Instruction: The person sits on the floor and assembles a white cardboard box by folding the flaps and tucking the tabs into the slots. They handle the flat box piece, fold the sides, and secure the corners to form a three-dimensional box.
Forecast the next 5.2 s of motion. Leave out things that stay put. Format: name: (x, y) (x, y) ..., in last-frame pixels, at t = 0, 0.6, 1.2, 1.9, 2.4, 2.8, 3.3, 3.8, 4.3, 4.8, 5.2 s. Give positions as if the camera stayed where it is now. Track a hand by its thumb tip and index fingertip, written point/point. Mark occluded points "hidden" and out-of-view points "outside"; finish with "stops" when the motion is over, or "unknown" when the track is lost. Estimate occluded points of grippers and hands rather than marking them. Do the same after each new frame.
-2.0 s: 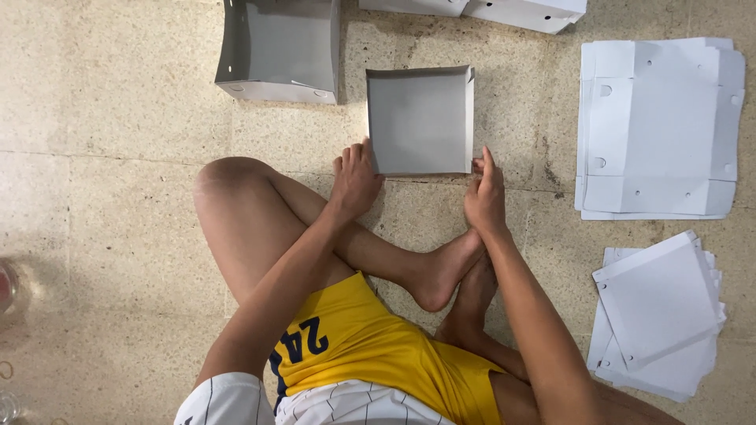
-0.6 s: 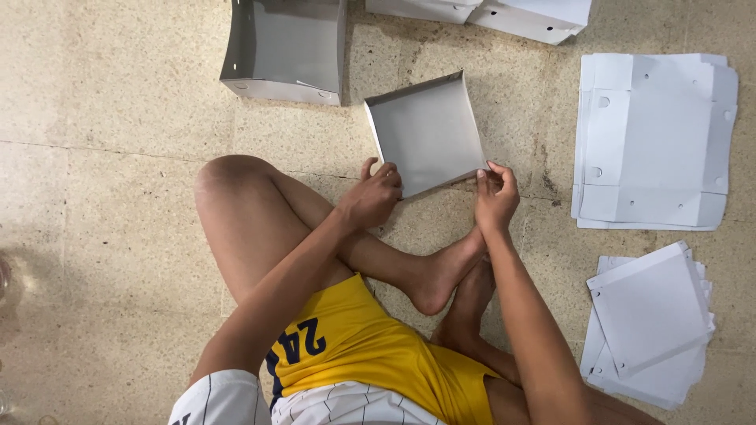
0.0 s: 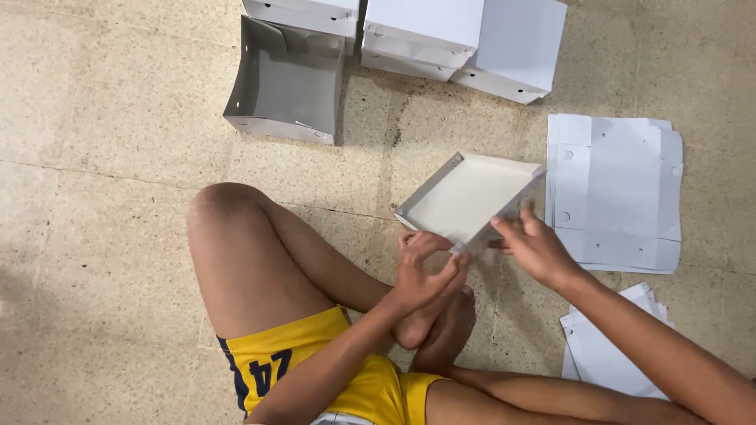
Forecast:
shallow white cardboard box lid: (469, 198) (415, 184) (430, 182) (430, 181) (429, 180) (428, 179) (419, 178) (416, 177) (415, 178) (443, 200) (445, 226)
left hand: (459, 258)/(456, 252) (459, 249)/(457, 237) (461, 247)/(457, 233) (457, 245)/(460, 235) (457, 245)/(461, 236) (458, 245)/(460, 236) (453, 243)/(454, 234) (451, 240)/(452, 227) (452, 239)/(450, 230) (442, 262)/(439, 258) (384, 268)/(391, 264)
right hand: (483, 212)/(524, 199) (466, 229)/(463, 221) (470, 242)/(469, 243) (467, 243)/(471, 241) (463, 242)/(470, 243) (466, 242)/(472, 243) (464, 242)/(462, 238) (460, 243)/(456, 236) (460, 244)/(455, 237) (480, 231)/(509, 189) (487, 220)/(494, 192)

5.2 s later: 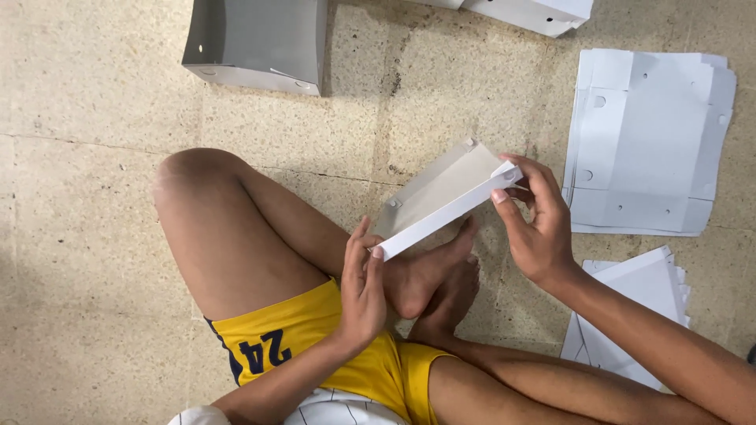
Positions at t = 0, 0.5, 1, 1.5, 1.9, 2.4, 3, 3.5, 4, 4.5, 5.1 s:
shallow white cardboard box lid: (446, 198) (447, 164) (444, 146) (437, 154) (427, 159) (425, 163) (408, 171) (409, 169) (405, 170) stops
left hand: (375, 248)/(384, 241) (373, 223)/(367, 194) (381, 211)/(351, 179) (441, 231)/(433, 201) (463, 235)/(421, 206) (463, 243)/(459, 216) (455, 234)/(457, 221) (453, 233)/(455, 222) (453, 233)/(454, 223) (460, 231)/(461, 221) (459, 229)/(462, 220)
right hand: (498, 191)/(508, 156) (505, 197)/(504, 179) (503, 193)/(509, 171) (469, 223)/(474, 205) (459, 231)/(475, 207) (470, 223)/(489, 215) (466, 228)/(481, 218) (461, 236)/(479, 224) (463, 238)/(477, 229) (471, 233)/(479, 225) (475, 226)/(479, 222)

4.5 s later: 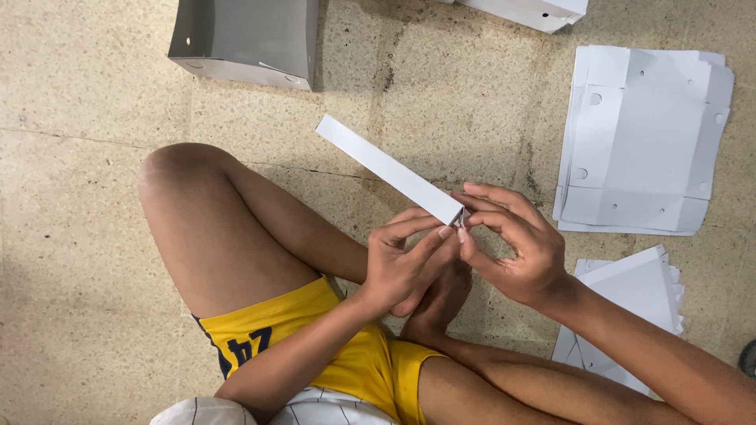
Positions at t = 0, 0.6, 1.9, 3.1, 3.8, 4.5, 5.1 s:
left hand: (450, 230)/(452, 220) (450, 228)/(452, 219) (448, 232)/(448, 224) (443, 229)/(446, 224) (443, 234)/(445, 229) (447, 237)/(439, 232) (440, 233)/(436, 234)
right hand: (460, 233)/(468, 224) (464, 226)/(469, 221) (462, 224)/(466, 218) (460, 233)/(453, 217) stops

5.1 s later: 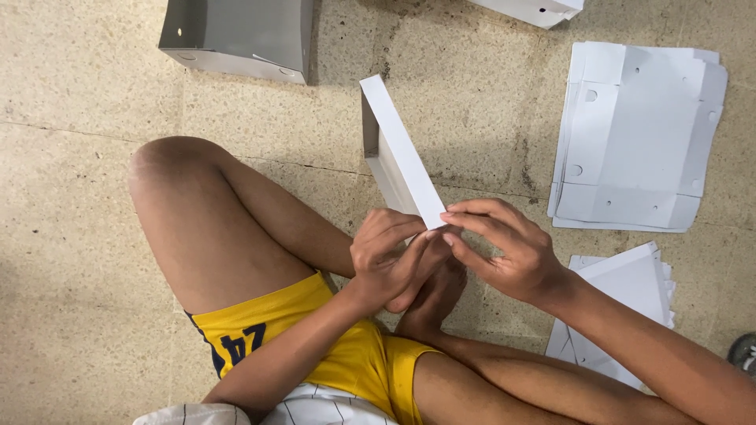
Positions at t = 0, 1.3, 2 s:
shallow white cardboard box lid: (399, 159) (390, 138) (382, 129)
left hand: (435, 229)/(432, 230) (453, 227)/(449, 227) (388, 197)/(398, 172)
right hand: (449, 235)/(447, 218) (473, 225)/(457, 207) (459, 249)/(456, 222)

